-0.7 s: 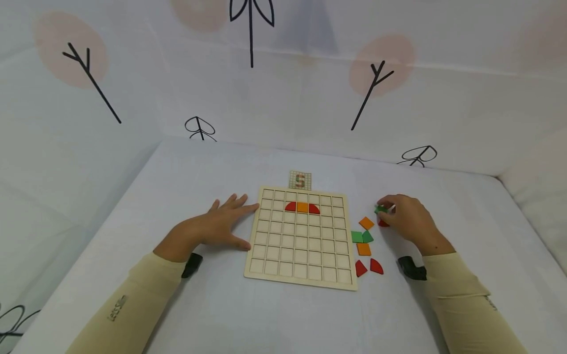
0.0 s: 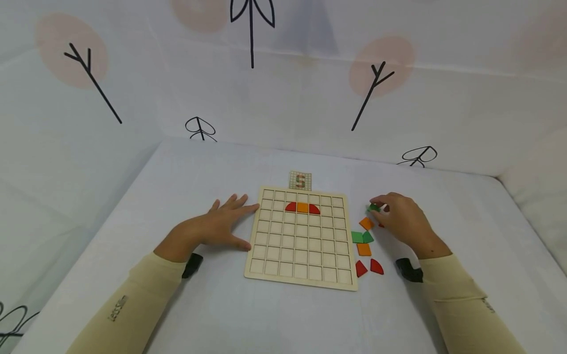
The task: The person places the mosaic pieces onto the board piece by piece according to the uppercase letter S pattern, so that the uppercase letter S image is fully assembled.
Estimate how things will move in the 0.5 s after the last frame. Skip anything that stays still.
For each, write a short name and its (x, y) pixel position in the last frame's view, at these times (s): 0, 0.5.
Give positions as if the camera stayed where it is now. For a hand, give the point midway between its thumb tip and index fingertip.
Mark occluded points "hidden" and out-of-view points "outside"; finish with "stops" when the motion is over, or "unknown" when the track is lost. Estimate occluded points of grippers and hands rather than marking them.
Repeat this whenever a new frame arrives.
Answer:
green square tile: (373, 207) (358, 210)
right hand: (379, 211) (363, 213)

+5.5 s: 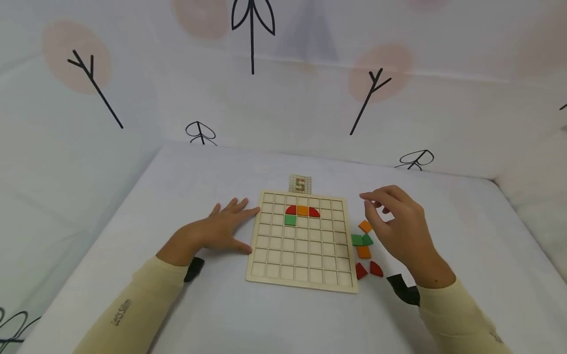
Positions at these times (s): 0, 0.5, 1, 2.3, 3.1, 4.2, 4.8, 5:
red quarter-circle tile: (383, 226) (383, 226) (383, 226) (383, 226) (384, 225) (358, 221) (325, 210) (312, 207)
right hand: (374, 202) (388, 205) (390, 219) (390, 229) (388, 229) (366, 226) (332, 214) (320, 210)

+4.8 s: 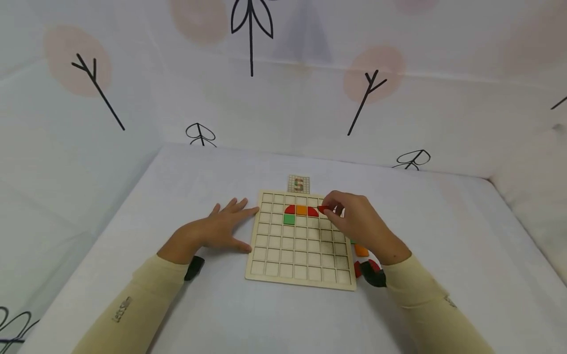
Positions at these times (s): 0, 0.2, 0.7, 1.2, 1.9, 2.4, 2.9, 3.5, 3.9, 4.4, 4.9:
red quarter-circle tile: (323, 208) (311, 205) (294, 209) (287, 227) stops
right hand: (330, 212) (318, 209) (302, 214) (296, 228) (298, 230) (298, 231) (297, 232) (296, 233) (296, 232) (306, 219) (329, 205)

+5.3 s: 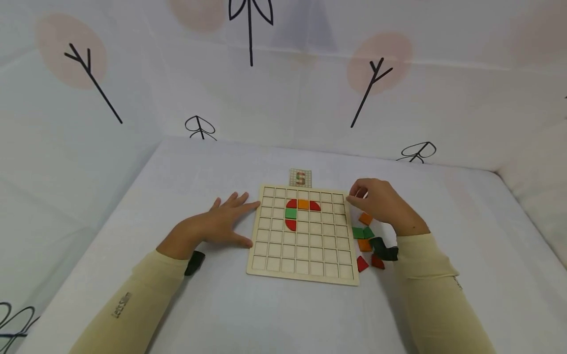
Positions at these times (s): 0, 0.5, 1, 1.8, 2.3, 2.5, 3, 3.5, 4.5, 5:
orange square tile: (366, 218) (366, 218) (364, 218) (355, 206) (332, 205) (322, 208) (307, 213) (304, 222) stops
right hand: (357, 201) (374, 211) (371, 221) (363, 210) (338, 209) (329, 212) (312, 218) (310, 226) (308, 230) (315, 212)

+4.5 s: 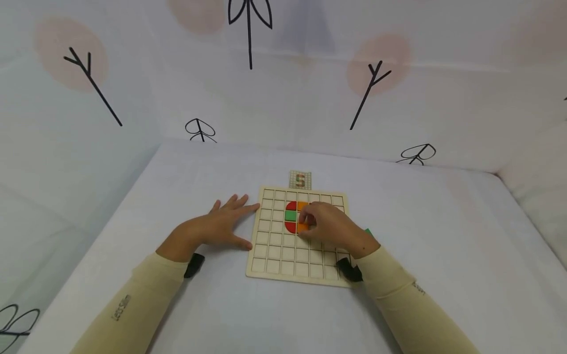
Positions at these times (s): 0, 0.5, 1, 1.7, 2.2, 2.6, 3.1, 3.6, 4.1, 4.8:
green quarter-circle tile: (368, 232) (368, 232) (368, 232) (368, 232) (367, 234) (367, 234) (369, 234) (371, 234) (370, 221) (351, 208)
right hand: (308, 232) (315, 214) (366, 208) (378, 231) (377, 234) (377, 235) (378, 237) (380, 236) (375, 221) (354, 211)

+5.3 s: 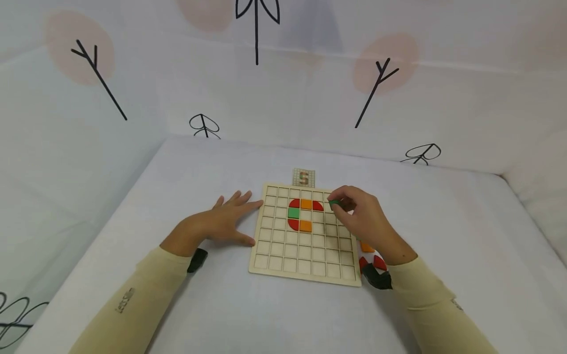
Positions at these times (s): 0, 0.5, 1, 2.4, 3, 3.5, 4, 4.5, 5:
green quarter-circle tile: (335, 203) (327, 212) (321, 223) (316, 228) stops
right hand: (339, 205) (332, 210) (327, 223) (321, 229) (320, 229) (320, 229) (319, 237) (342, 226) (369, 236)

